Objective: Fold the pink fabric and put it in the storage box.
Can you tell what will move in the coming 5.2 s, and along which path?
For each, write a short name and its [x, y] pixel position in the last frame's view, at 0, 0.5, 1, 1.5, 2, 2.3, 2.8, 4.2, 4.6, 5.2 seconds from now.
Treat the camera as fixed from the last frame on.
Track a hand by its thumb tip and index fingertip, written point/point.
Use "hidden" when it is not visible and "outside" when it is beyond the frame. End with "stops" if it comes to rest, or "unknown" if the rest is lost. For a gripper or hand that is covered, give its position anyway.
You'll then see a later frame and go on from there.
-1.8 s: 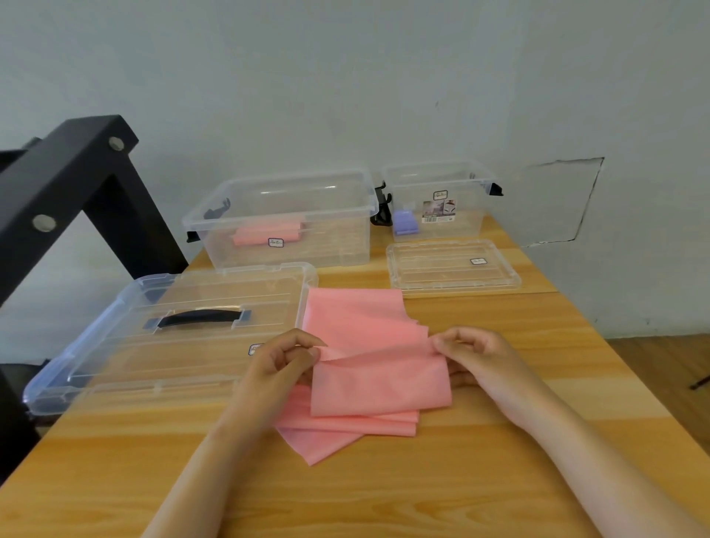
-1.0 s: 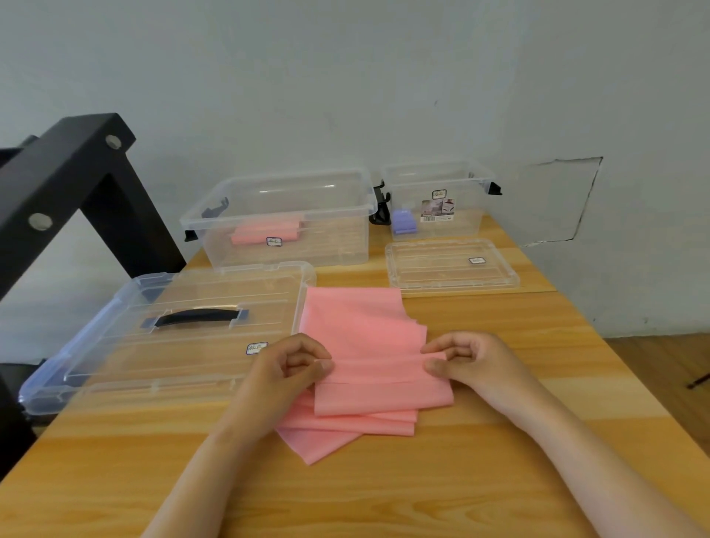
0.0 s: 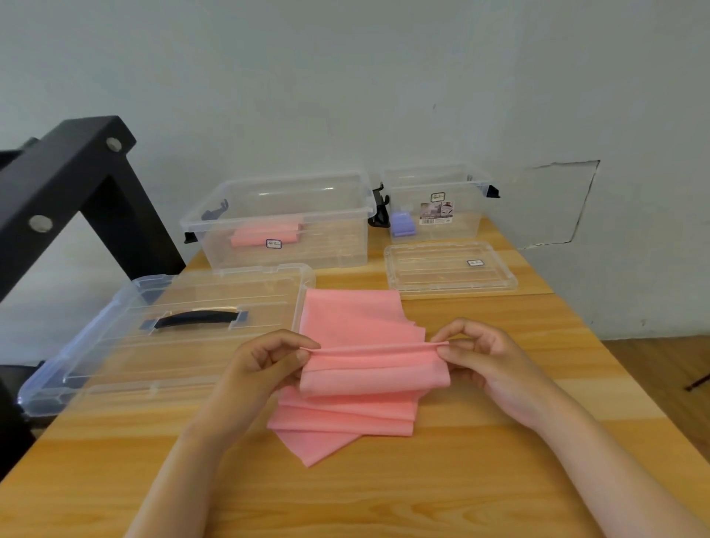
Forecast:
left hand: [306, 353]/[321, 353] [297, 349]/[318, 360] [315, 362]/[315, 330] [310, 360]/[316, 344] [321, 366]/[322, 337] [316, 353]/[319, 352] [321, 365]/[324, 353] [322, 355]/[324, 356] [328, 369]/[329, 353] [328, 369]/[329, 356]
right hand: [437, 351]/[433, 345] [434, 351]/[427, 344] [432, 351]/[427, 343] [440, 347]/[436, 341] [426, 356]/[424, 342] [434, 343]/[432, 340] [425, 360]/[422, 348] [424, 354]/[422, 351] [421, 364]/[417, 345] [420, 363]/[416, 352]

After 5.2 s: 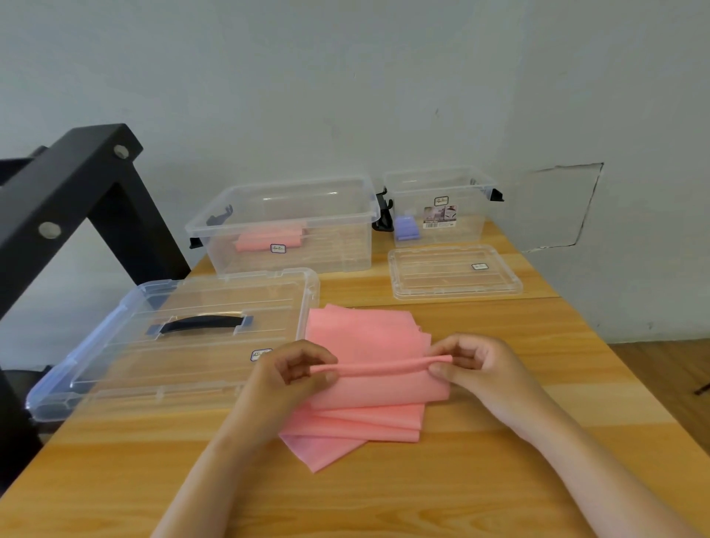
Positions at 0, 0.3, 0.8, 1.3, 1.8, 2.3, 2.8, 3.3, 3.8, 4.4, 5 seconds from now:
left hand: [334, 375]/[335, 361] [328, 369]/[331, 363] [326, 367]/[329, 363] [333, 365]/[334, 361] [338, 367]/[333, 366] [338, 367]/[336, 366] [338, 368]/[340, 365] [341, 373]/[343, 367] [341, 378]/[340, 362] [343, 367]/[339, 354] [334, 353]/[339, 352]
right hand: [426, 368]/[422, 356] [424, 372]/[425, 362] [423, 374]/[422, 364] [424, 368]/[424, 364] [418, 369]/[419, 366] [420, 368]/[421, 365] [420, 371]/[419, 364] [421, 370]/[420, 360] [420, 369]/[417, 359] [429, 354]/[444, 340] [431, 344]/[439, 348]

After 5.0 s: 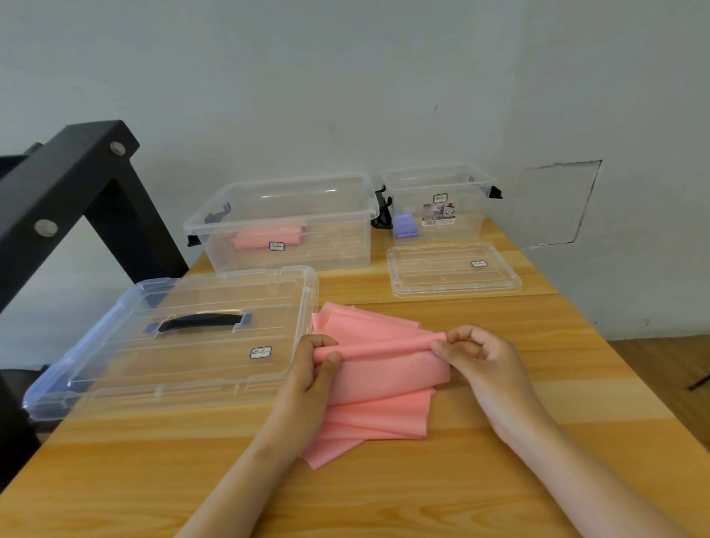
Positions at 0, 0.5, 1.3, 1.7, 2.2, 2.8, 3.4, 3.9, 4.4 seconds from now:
left hand: [333, 351]/[338, 349] [343, 354]/[339, 355] [341, 364]/[343, 355] [345, 364]/[345, 359] [342, 368]/[340, 358] [338, 364]/[344, 355] [353, 373]/[351, 364] [351, 376]/[343, 357] [345, 370]/[347, 355]
right hand: [431, 341]/[439, 345] [426, 353]/[427, 345] [424, 366]/[426, 356] [420, 352]/[420, 349] [416, 372]/[414, 362] [416, 373]/[418, 360] [415, 376]/[418, 360] [411, 372]/[412, 361] [411, 373]/[409, 366]

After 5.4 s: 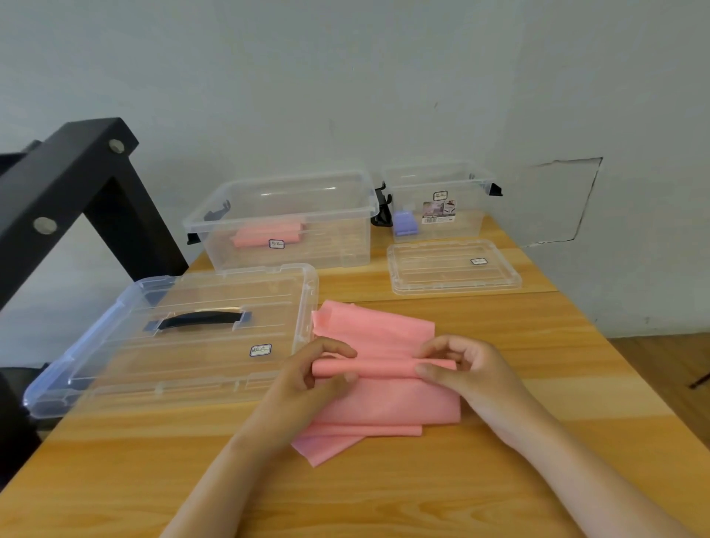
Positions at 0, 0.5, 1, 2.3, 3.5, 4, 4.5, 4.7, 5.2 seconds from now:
left hand: [358, 371]/[358, 359] [361, 373]/[357, 367] [350, 369]/[337, 347] [340, 350]/[330, 360] [354, 367]/[348, 354] [349, 358]/[349, 357] [349, 366]/[344, 355] [362, 365]/[354, 355] [349, 360]/[342, 356]

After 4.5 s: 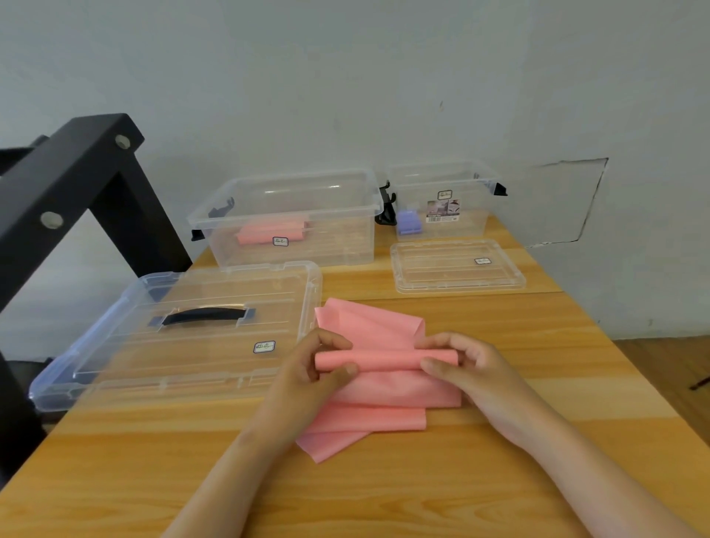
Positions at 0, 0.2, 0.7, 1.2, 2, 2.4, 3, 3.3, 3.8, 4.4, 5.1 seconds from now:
left hand: [353, 363]/[348, 352] [366, 362]/[358, 353] [353, 357]/[346, 353] [358, 369]/[350, 350] [355, 362]/[343, 347] [352, 356]/[341, 345] [351, 355]/[349, 352] [335, 346]/[341, 356] [333, 342]/[340, 345] [339, 346]/[344, 345] [350, 352]/[350, 348]

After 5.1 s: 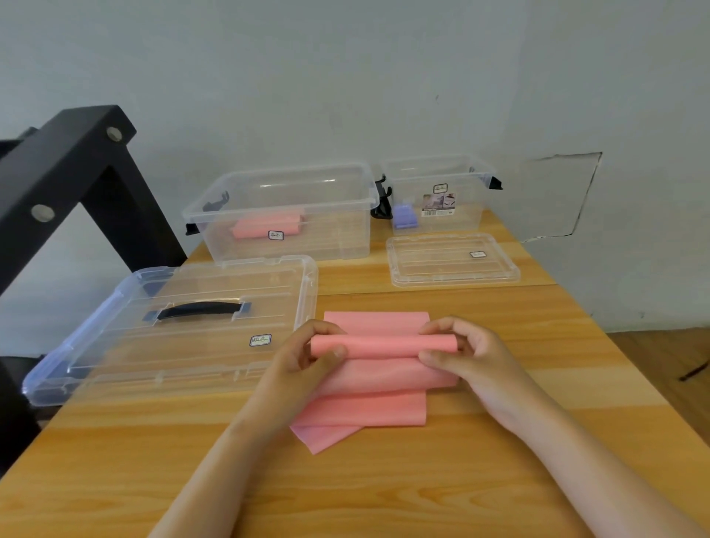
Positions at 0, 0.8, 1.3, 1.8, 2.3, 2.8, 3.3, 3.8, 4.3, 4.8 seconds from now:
left hand: [346, 344]/[346, 340] [355, 358]/[350, 338] [358, 351]/[353, 351] [353, 347]/[346, 338] [344, 345]/[344, 334] [342, 346]/[341, 328] [343, 344]/[337, 328] [347, 348]/[349, 337] [355, 353]/[347, 342] [353, 359]/[339, 327]

